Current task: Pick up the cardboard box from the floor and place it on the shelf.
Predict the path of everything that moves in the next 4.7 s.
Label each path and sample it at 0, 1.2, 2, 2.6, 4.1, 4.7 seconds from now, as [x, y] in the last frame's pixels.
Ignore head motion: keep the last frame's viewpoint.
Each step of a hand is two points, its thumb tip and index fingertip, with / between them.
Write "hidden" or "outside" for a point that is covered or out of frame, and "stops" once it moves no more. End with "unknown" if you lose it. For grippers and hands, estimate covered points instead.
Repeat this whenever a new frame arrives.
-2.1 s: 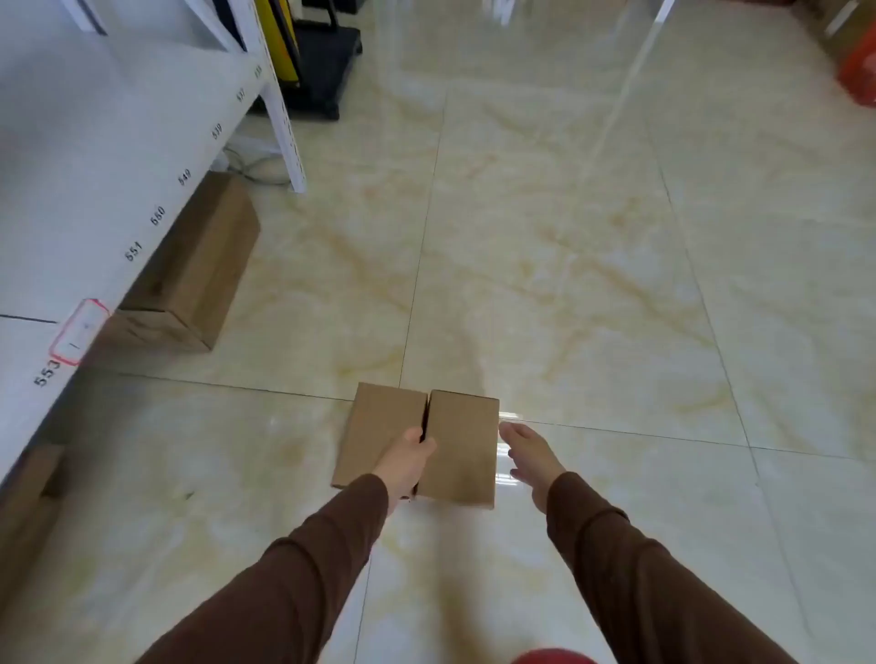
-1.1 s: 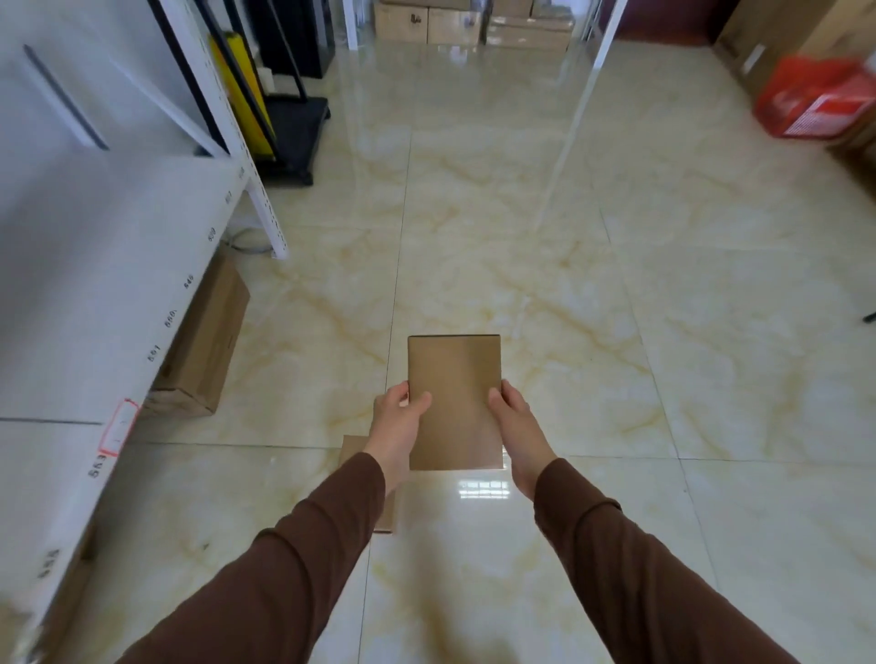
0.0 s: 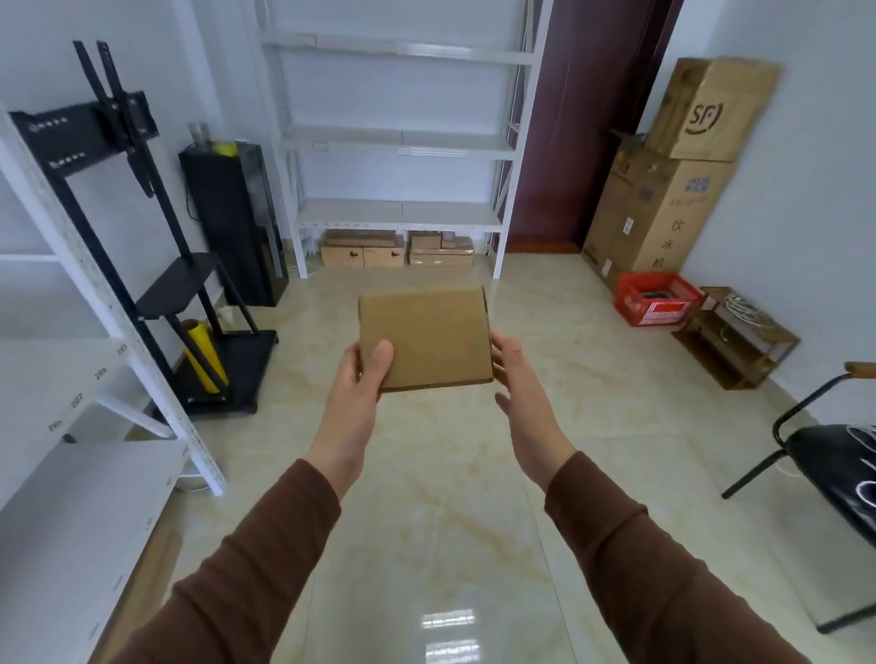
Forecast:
small brown cardboard box with shipping label: [426, 338] [415, 160] [374, 103] [333, 62] [316, 19] [309, 19]
left hand: [386, 340]/[385, 334] [408, 181]/[394, 171] [367, 108]/[358, 101] [326, 70]/[319, 63] [304, 4]/[303, 10] [266, 42]/[263, 41]
right hand: [509, 332]/[471, 328] [433, 168]/[432, 167] [386, 107]/[390, 105] [344, 69]/[348, 63] [323, 12]/[324, 12] [275, 45]/[272, 40]

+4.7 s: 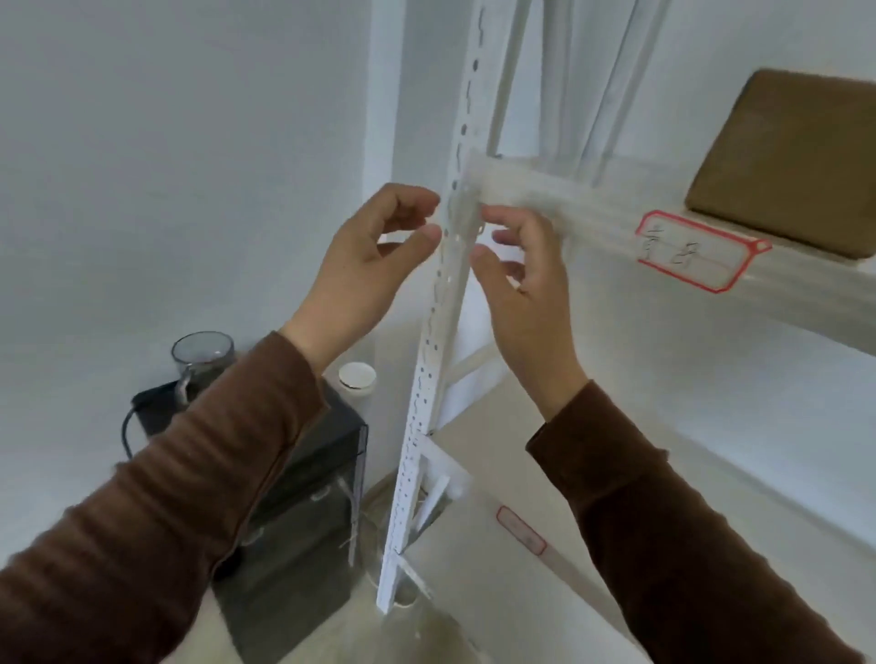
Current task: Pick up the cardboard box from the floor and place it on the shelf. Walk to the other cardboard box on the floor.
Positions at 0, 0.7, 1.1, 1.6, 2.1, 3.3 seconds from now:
left hand: [431, 227]/[436, 214] outside unknown
right hand: [481, 247]/[484, 219] outside unknown

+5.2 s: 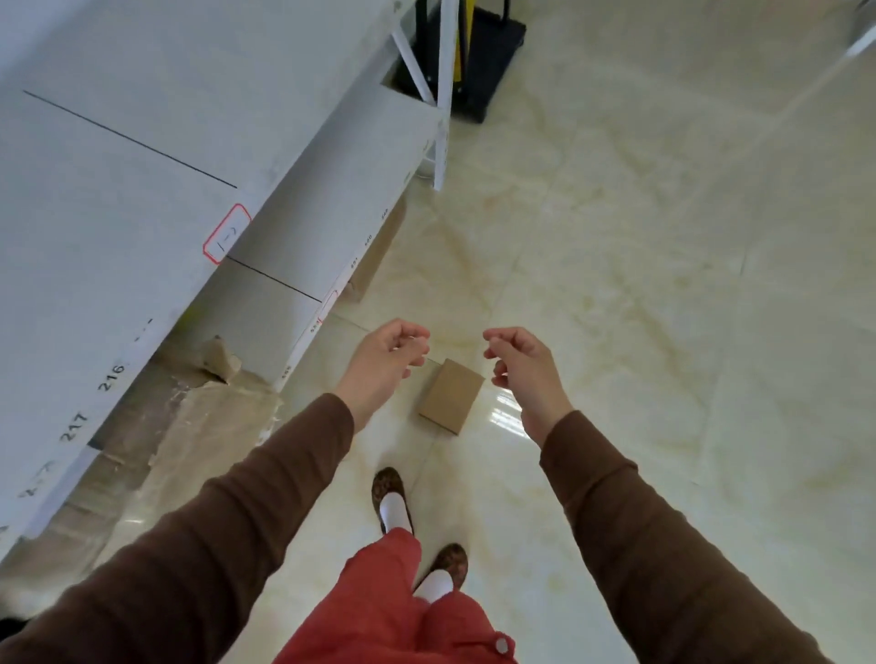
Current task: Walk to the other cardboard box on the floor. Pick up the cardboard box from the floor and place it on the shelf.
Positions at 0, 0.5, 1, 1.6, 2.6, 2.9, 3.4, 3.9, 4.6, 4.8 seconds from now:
small brown cardboard box with shipping label: [450, 396] [450, 396] [450, 396] [456, 392] outside outside outside outside outside outside
left hand: [421, 343]/[430, 338] [429, 393]/[433, 393] [424, 405]/[422, 394] [436, 400]/[439, 394] outside outside outside outside outside outside
right hand: [496, 345]/[484, 338] [484, 398]/[485, 388] [465, 416]/[471, 411] [467, 406]/[467, 403] outside outside outside outside outside outside

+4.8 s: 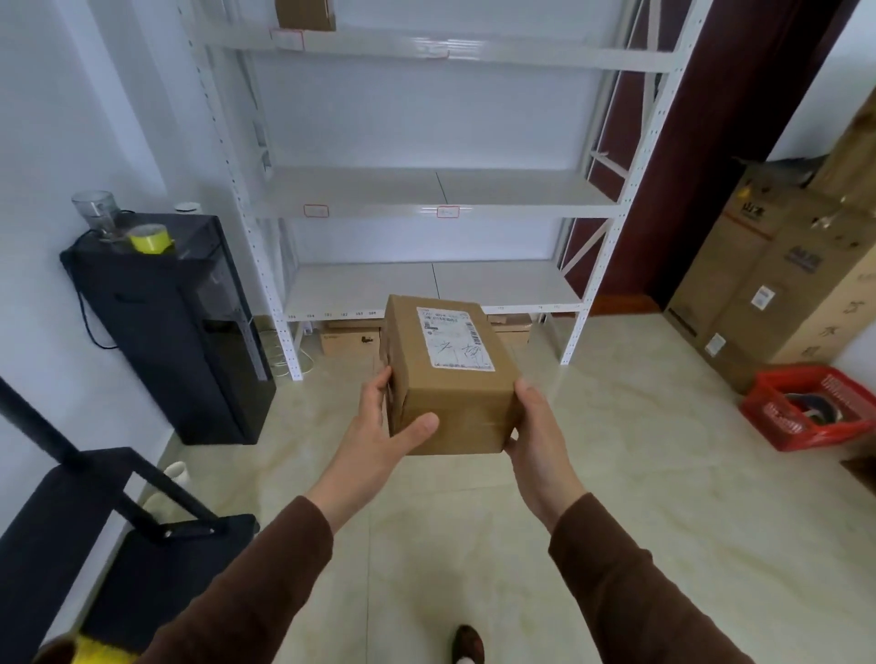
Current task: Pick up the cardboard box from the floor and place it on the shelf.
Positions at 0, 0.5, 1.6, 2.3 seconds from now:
small brown cardboard box with shipping label: [449, 372] [391, 234] [336, 156] [324, 160]
left hand: [434, 409]/[395, 360] [371, 235]/[365, 235] [320, 159]/[320, 165] [309, 162]/[309, 169]
right hand: [519, 380]/[494, 385] [427, 250]/[420, 249] [356, 161]/[355, 164] [342, 164]/[341, 165]

